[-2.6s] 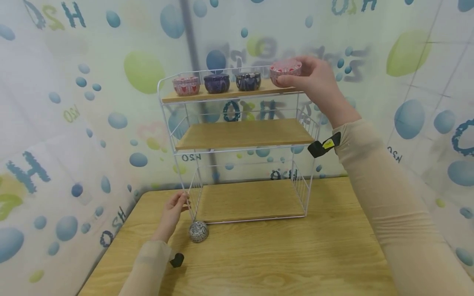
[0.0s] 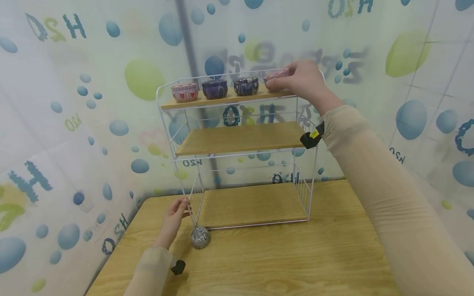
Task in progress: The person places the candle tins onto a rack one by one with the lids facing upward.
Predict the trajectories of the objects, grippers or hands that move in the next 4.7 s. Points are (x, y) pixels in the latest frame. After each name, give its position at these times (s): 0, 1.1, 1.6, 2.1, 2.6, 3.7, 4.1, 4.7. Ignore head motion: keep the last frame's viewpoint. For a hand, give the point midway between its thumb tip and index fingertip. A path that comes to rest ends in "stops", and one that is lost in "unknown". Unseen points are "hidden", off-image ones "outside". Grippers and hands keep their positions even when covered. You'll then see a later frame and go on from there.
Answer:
right hand: (269, 83) (271, 80) (287, 67) (283, 96) (263, 140) (219, 216) (216, 220) (209, 228)

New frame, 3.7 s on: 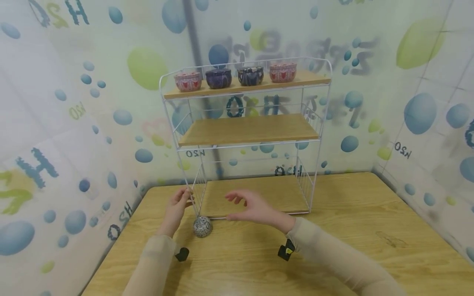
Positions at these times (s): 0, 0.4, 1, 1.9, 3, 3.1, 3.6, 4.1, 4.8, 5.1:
right hand: (221, 208) (219, 211) (211, 219) (199, 226) (195, 225) (195, 225) (194, 226) (196, 230) (196, 234) (196, 235)

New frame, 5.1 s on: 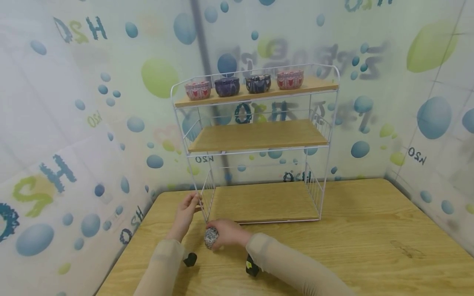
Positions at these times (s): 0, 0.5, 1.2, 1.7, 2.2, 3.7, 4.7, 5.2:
black-and-white patterned candle tin: (213, 238) (213, 236) (215, 235) (217, 230) (217, 228) (221, 224) (222, 220) (223, 216)
right hand: (205, 239) (206, 238) (208, 236) (211, 232) (211, 230) (211, 227) (212, 220) (213, 217)

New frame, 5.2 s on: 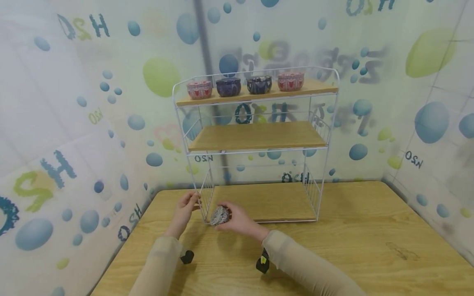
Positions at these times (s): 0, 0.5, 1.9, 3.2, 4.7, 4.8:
black-and-white patterned candle tin: (221, 215) (223, 212) (239, 205) (262, 188) (290, 160) (292, 158)
right hand: (212, 216) (215, 214) (233, 205) (256, 186) (284, 157) (286, 154)

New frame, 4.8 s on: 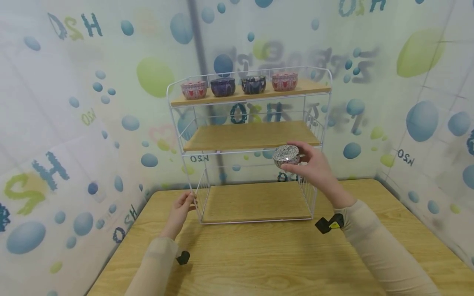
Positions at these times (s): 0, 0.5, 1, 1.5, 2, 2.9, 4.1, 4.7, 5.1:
black-and-white patterned candle tin: (287, 157) (295, 140) (298, 130) (305, 114) (313, 98) (321, 79) (316, 80) stops
right hand: (281, 154) (289, 137) (293, 126) (299, 109) (308, 92) (315, 73) (309, 73) stops

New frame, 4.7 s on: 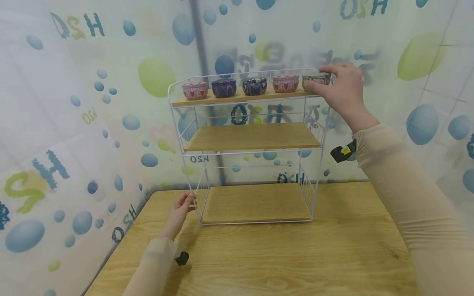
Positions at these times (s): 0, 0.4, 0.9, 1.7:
right hand: (309, 74) (309, 75) (310, 74) (319, 73)

